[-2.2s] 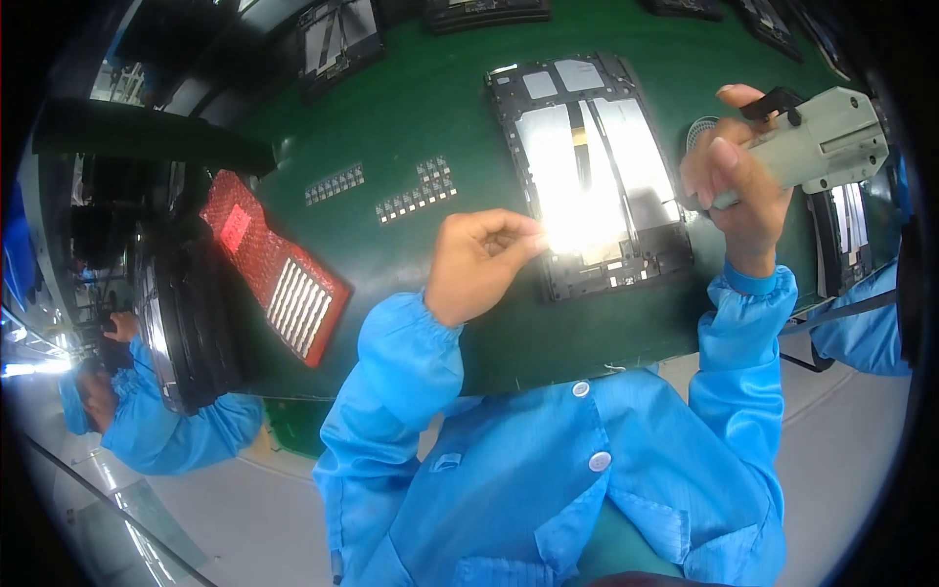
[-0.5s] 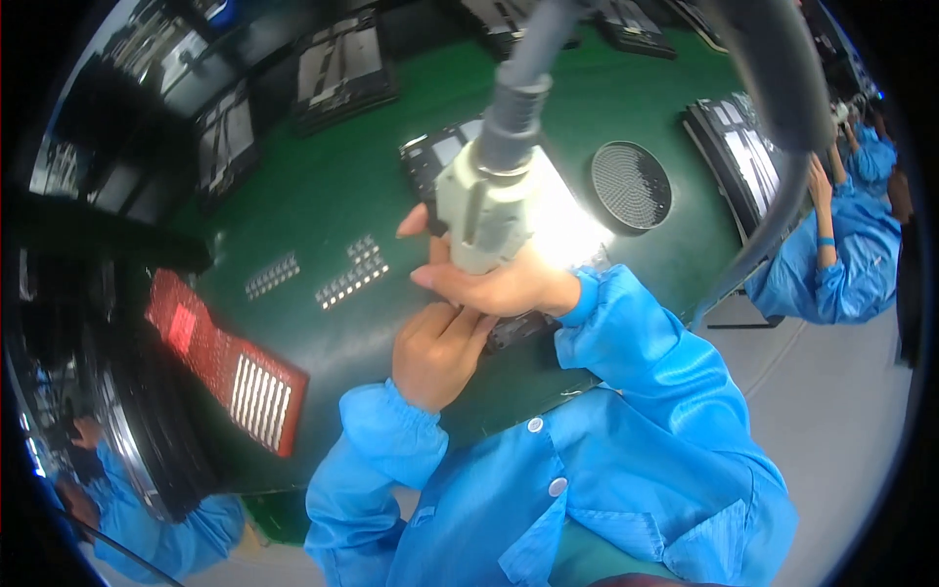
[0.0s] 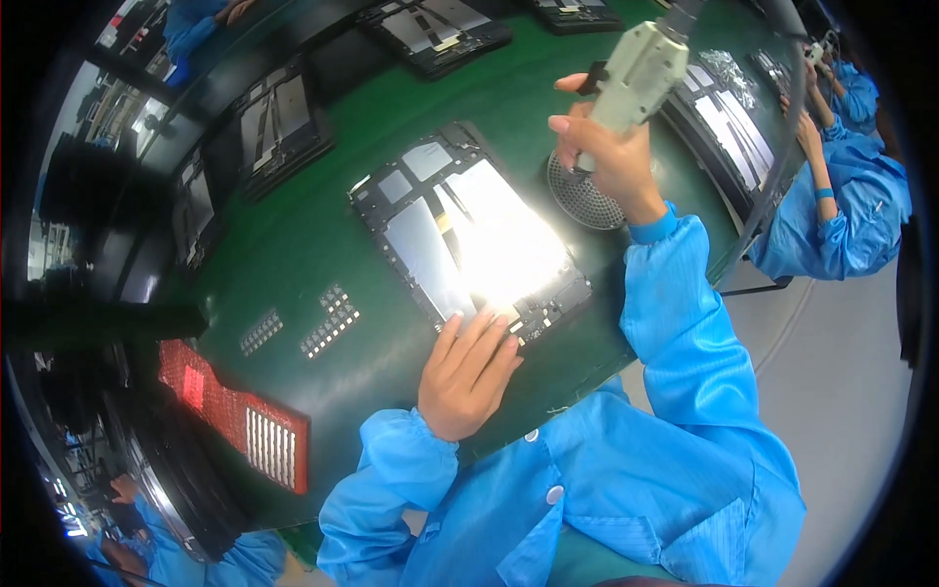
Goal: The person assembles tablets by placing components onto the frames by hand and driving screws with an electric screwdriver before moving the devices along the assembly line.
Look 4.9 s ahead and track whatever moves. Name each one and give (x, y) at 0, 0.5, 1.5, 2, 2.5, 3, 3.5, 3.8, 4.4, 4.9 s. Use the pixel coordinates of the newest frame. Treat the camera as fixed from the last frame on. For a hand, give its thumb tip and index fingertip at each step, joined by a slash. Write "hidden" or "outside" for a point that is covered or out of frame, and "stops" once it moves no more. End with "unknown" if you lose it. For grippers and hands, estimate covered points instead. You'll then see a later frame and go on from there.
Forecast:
pale green electric screwdriver: (634, 85) (613, 85) (504, 173) (499, 198) (648, 184) (680, 242) (573, 177) (562, 188) (587, 166) (641, 131)
black tablet frame with silver panels: (469, 239) (469, 239) (469, 239) (469, 239) (469, 239) (437, 258) (250, 151) (289, 121) stops
black tablet frame with silver panels: (282, 125) (282, 125) (282, 125) (282, 125) (282, 125) (282, 125) (282, 125) (282, 125) (203, 181) (150, 167)
left hand: (511, 368)/(511, 345) (507, 362)/(511, 341) (527, 337)/(528, 313) (526, 344)/(529, 316) (483, 374)/(484, 356) (413, 314)/(397, 282) (233, 170)/(234, 170) (264, 142)/(265, 148) (195, 266)/(183, 232) (116, 265)/(102, 230)
right hand: (556, 122)/(560, 85) (545, 125)/(549, 99) (413, 276)/(398, 219) (418, 294)/(403, 248) (595, 272)/(552, 198) (645, 337)/(583, 308) (535, 273)/(482, 230) (523, 285)/(470, 243) (532, 255)/(487, 205) (573, 181)/(557, 104)

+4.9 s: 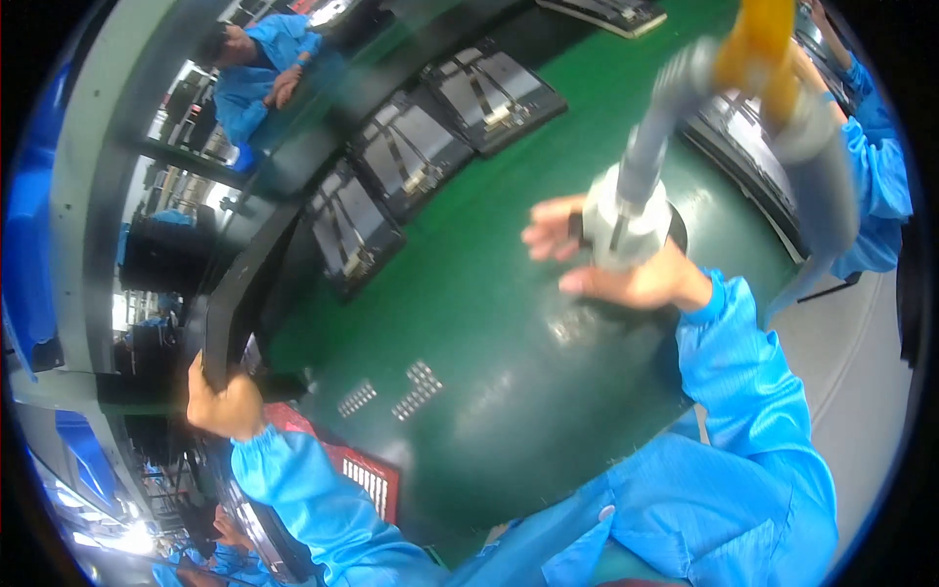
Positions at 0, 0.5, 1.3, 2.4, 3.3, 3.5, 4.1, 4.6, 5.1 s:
pale green electric screwdriver: (627, 220) (694, 122) (740, 92) (702, 93) (770, 106) (770, 120) (746, 185) (672, 231) (680, 267)
black tablet frame with silver panels: (242, 301) (557, 312) (615, 255) stops
round perforated screw tray: (635, 235) (635, 235) (679, 211) (723, 221) stops
tiny metal component: hidden hidden hidden hidden hidden (488, 317) (614, 333) (597, 325) hidden
left hand: (224, 360)/(209, 337) (591, 431)/(583, 390) (691, 275)/(687, 268) (666, 363)/(658, 338) (484, 329)/(465, 316) (481, 321)/(470, 316) (611, 337)/(605, 331) (604, 329)/(593, 322) (608, 329)/(597, 317)
right hand: (567, 284)/(545, 215) (633, 170)/(630, 133) (675, 126)/(671, 89) (658, 141)/(652, 116) (711, 142)/(689, 93) (708, 169)/(680, 113) (666, 269)/(638, 198) (594, 346)/(568, 290) (599, 364)/(605, 353)

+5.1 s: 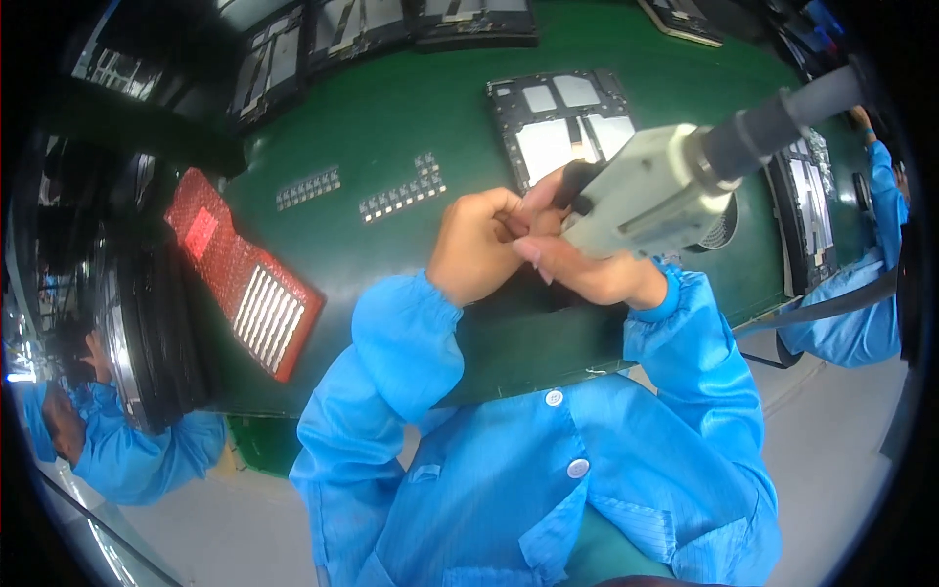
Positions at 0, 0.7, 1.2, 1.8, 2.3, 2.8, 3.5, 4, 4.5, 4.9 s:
pale green electric screwdriver: (650, 194) (771, 155) (755, 162) (728, 164) (722, 157) (664, 149) (787, 251) (804, 135) (771, 121) (773, 123)
black tablet frame with silver panels: (268, 66) (243, 59) (252, 52) outside outside outside (821, 218) (824, 194) stops
black tablet frame with silver panels: (359, 25) (359, 25) (334, 26) outside (441, 5) outside hidden hidden hidden hidden
black tablet frame with silver panels: (474, 18) (474, 18) (474, 18) (474, 18) (447, 21) outside hidden hidden hidden hidden
left hand: (536, 238)/(531, 221) (326, 69)/(309, 75) (311, 53)/(266, 77) (343, 9)/(345, 12) (399, 11)/(393, 26) outside (812, 221)/(795, 221) (625, 272)/(636, 243) (606, 304)/(623, 286) (603, 310)/(616, 302)
right hand: (524, 246)/(535, 239) (691, 156)/(699, 105) (674, 165)/(683, 114) (660, 166)/(668, 113) (662, 174)/(673, 114) (656, 217)/(639, 134) (777, 354)/(764, 304) (754, 123)/(757, 105) (714, 115)/(722, 94) (714, 117)/(722, 99)

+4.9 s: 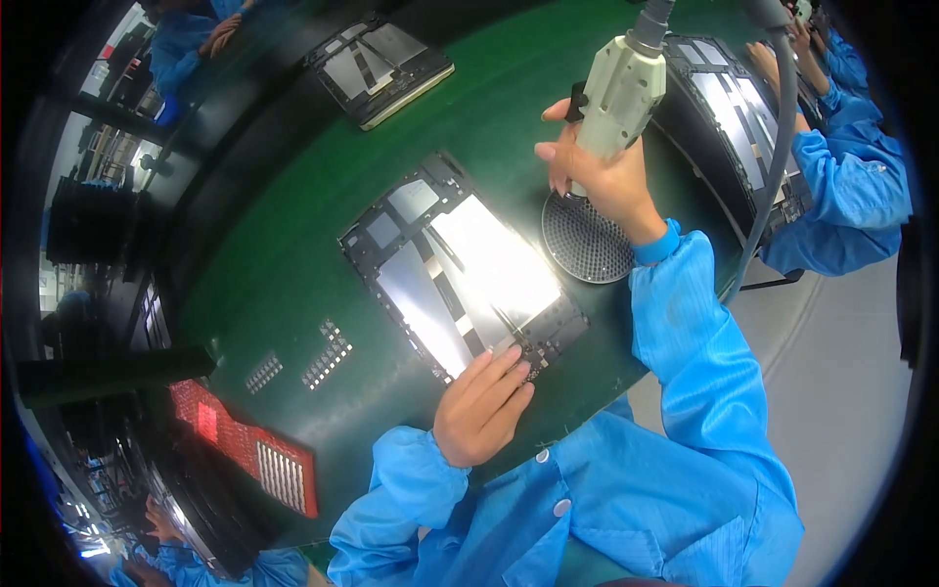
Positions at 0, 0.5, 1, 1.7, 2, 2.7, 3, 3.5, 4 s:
pale green electric screwdriver: (618, 100) (617, 98) (443, 228) (462, 266) (512, 217) (650, 303) (595, 283) (524, 259) (512, 257)
black tablet frame with silver panels: (462, 274) (462, 274) (462, 274) (462, 274) (462, 274) (403, 301) (224, 296) (197, 249) (197, 249)
tablet frame with pale edge: (379, 70) (379, 70) (379, 70) (379, 70) (379, 70) (379, 70) (379, 70) (379, 70) (286, 104)
left hand: (519, 393)/(525, 384) (512, 390)/(517, 379) (528, 371)/(531, 345) (532, 373)/(536, 349) (502, 381)/(503, 363) (358, 388)/(346, 354) (203, 374)/(205, 358) (269, 234)/(246, 190) (288, 174)/(280, 150)
right hand: (542, 147)/(547, 115) (542, 145)/(547, 107) (378, 336)/(359, 273) (392, 343)/(376, 301) (446, 326)/(420, 236) (631, 383)/(558, 353) (566, 391)/(486, 357) (509, 382)/(440, 323) (501, 366)/(445, 298)

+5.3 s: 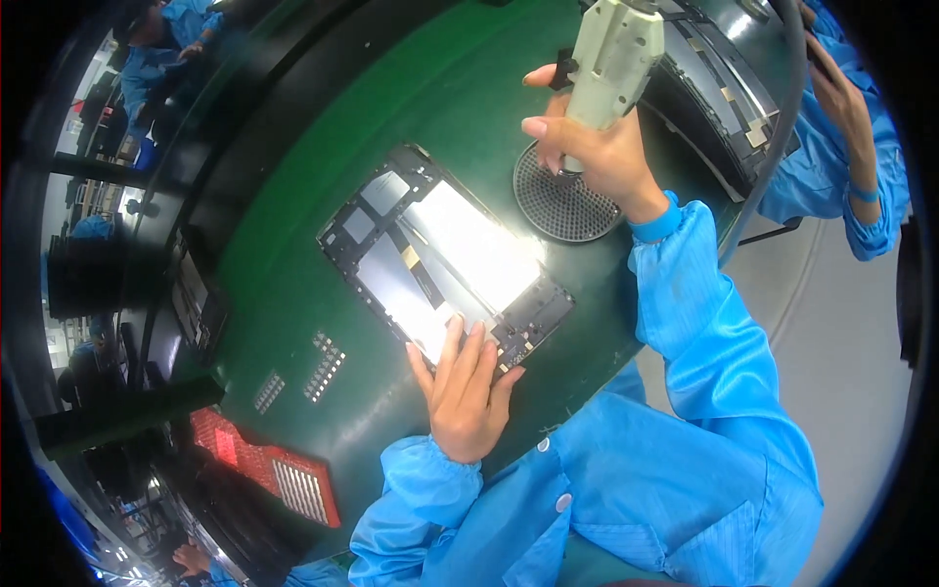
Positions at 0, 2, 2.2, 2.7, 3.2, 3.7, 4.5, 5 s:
pale green electric screwdriver: (609, 69) hidden (647, 73) (561, 164) (411, 229) (382, 242) (404, 266) (415, 263)
red bubble wrap with metal strips: (264, 464) (264, 464) (264, 464) (264, 464) (264, 464) (264, 464) (272, 464) (286, 468)
tiny metal component: hidden (366, 328) (328, 333) (439, 335) (457, 351) hidden hidden hidden
left hand: (510, 374)/(492, 342) (350, 322)/(342, 321) (327, 341)/(317, 338) (439, 338)/(433, 331) (460, 365)/(450, 355) (462, 366)/(445, 350) (241, 431)/(225, 440) (267, 442)/(269, 459)
right hand: (528, 126)/(529, 78) (550, 130)/(540, 86) (561, 113)/(552, 61) (456, 271)/(423, 176) (358, 351)/(329, 290) (352, 349)/(325, 303) (373, 349)/(347, 305) (376, 356)/(360, 322)

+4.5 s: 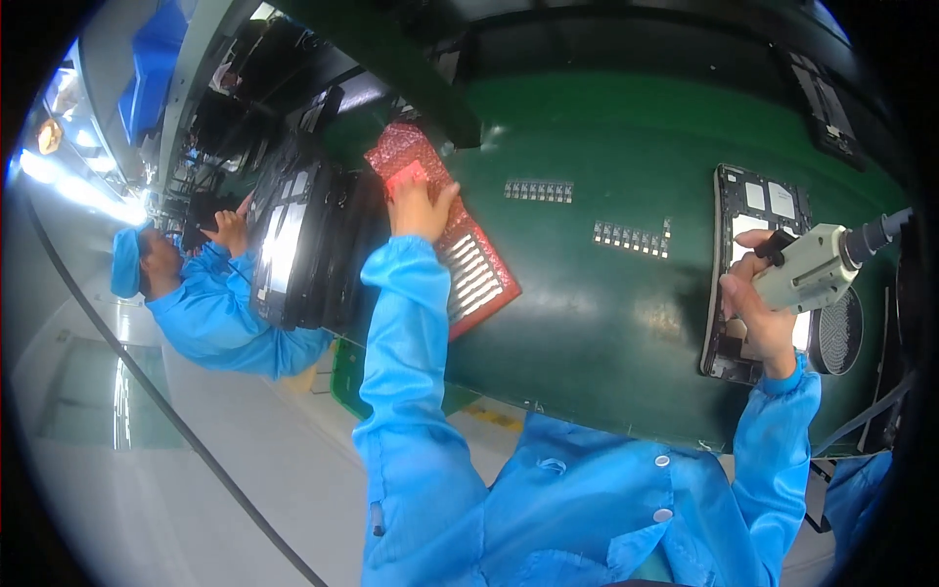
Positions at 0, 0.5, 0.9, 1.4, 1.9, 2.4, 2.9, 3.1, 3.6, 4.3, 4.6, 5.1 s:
pale green electric screwdriver: (804, 270) (797, 273) hidden (895, 280) hidden (832, 286) (822, 292) (815, 307) (869, 320) (865, 421) (867, 343) (832, 301)
tablet frame with pale edge: (756, 264) (756, 264) (756, 264) (756, 264) (756, 264) (756, 264) (756, 264) (756, 264) (756, 264) (742, 264) (693, 157) (612, 58)
red bubble wrap with metal strips: (443, 232) (463, 249) (462, 237) stops
left hand: (451, 183)/(420, 172) (480, 216)/(449, 226) (644, 373)/(675, 311) unknown
right hand: (724, 275)/(740, 236) (717, 280)/(726, 251) (868, 278)/(880, 257) (854, 258)/(864, 241) (862, 266)/(876, 245) (738, 295)/(752, 246) (722, 301)/(737, 257) (717, 308)/(731, 268) (790, 335)/(807, 263) (814, 473)/(816, 430) (827, 391)/(832, 317) (789, 325)/(787, 267)

